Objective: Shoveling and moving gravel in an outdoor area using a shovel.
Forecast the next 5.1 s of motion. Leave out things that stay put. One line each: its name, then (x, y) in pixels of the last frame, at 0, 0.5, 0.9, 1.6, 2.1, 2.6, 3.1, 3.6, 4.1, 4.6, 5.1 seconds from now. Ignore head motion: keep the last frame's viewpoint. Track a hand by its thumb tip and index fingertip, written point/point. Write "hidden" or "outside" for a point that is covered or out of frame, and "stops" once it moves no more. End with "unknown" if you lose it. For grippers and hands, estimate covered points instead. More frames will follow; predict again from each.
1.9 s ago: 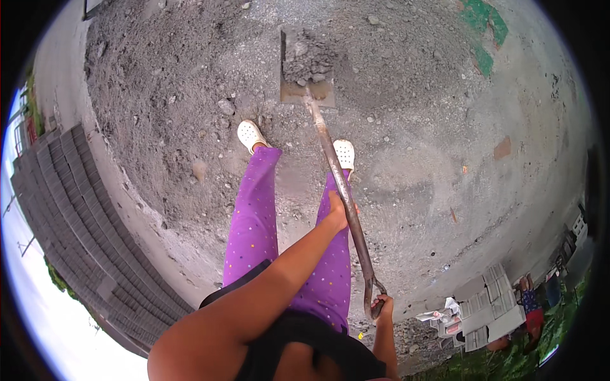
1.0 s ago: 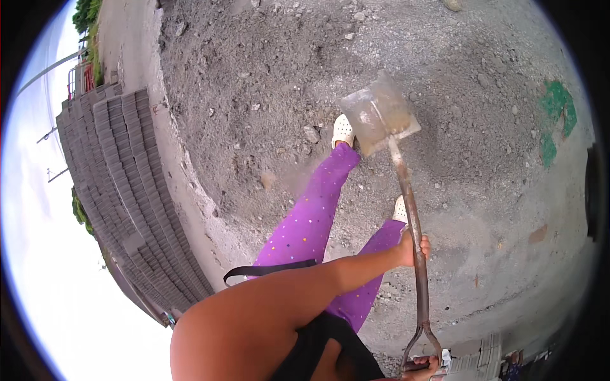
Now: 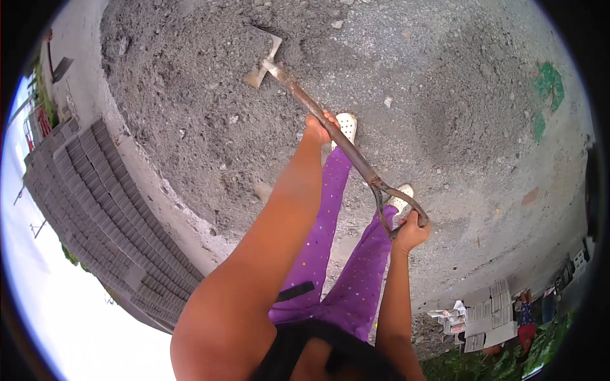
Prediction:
metal shovel with D-handle: (329, 129) (384, 199) (424, 212) (426, 341) (308, 370) (269, 356) (290, 344) (305, 359) (298, 360) (250, 360) (238, 363)
left hand: (319, 108)/(323, 110) (377, 181)/(384, 188) (413, 220)/(421, 224) (415, 251)/(420, 264) (244, 295)/(261, 277) (205, 359)/(209, 366) (213, 334)/(215, 332) (224, 336)/(236, 317) (219, 352)/(234, 330) outside/(220, 380) (180, 359)/(207, 355)
right hand: (417, 208)/(416, 210) (418, 272)/(416, 273) (390, 296)/(388, 295) outside (317, 368)/(316, 369) (291, 365)/(290, 364) (327, 363)/(332, 362) (332, 375)/(336, 372) (324, 379)/(329, 376) (257, 366)/(260, 365) (247, 365)/(245, 360)

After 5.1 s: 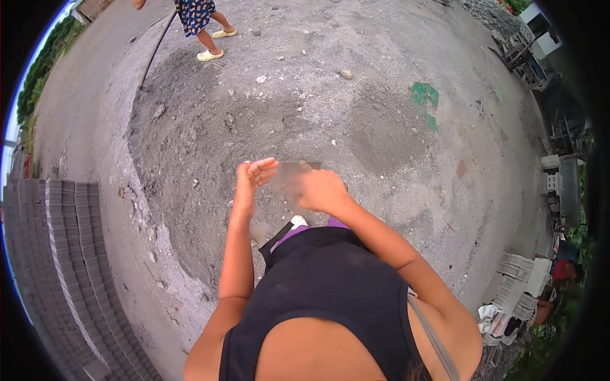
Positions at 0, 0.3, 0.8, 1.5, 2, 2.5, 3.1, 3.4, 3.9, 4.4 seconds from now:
metal shovel with D-handle: (301, 173) (323, 167) (324, 151) (329, 149) (336, 152) (332, 150) (335, 148) (340, 139) (356, 127) (389, 123)
left hand: (247, 159)/(275, 158) (271, 164)/(300, 162) (268, 161)/(296, 161) (281, 109)/(316, 108) (360, 115)/(383, 133) (355, 129)/(363, 138) (312, 120)/(325, 134) (313, 103)/(327, 116) (324, 77)/(338, 88) (383, 72)/(385, 85)
right hand: (308, 195)/(305, 184) (340, 177)/(336, 168) (346, 150)/(349, 144) (348, 146)/(354, 137) (383, 122)/(390, 106) (388, 117)/(387, 108) (379, 122)/(370, 124) (400, 239)/(399, 243) (410, 244)/(406, 247) (459, 205)/(455, 205)

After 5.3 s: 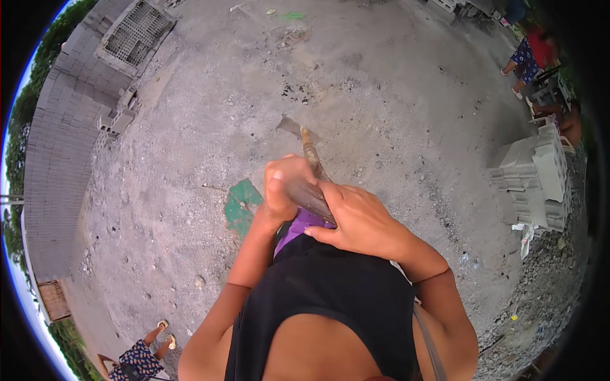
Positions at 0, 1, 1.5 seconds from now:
metal shovel with D-handle: (311, 157) (361, 5) outside
left hand: (276, 169)/(305, 178) outside (238, 32)/(242, 41)
right hand: (322, 221)/(324, 189) outside/(376, 0) outside

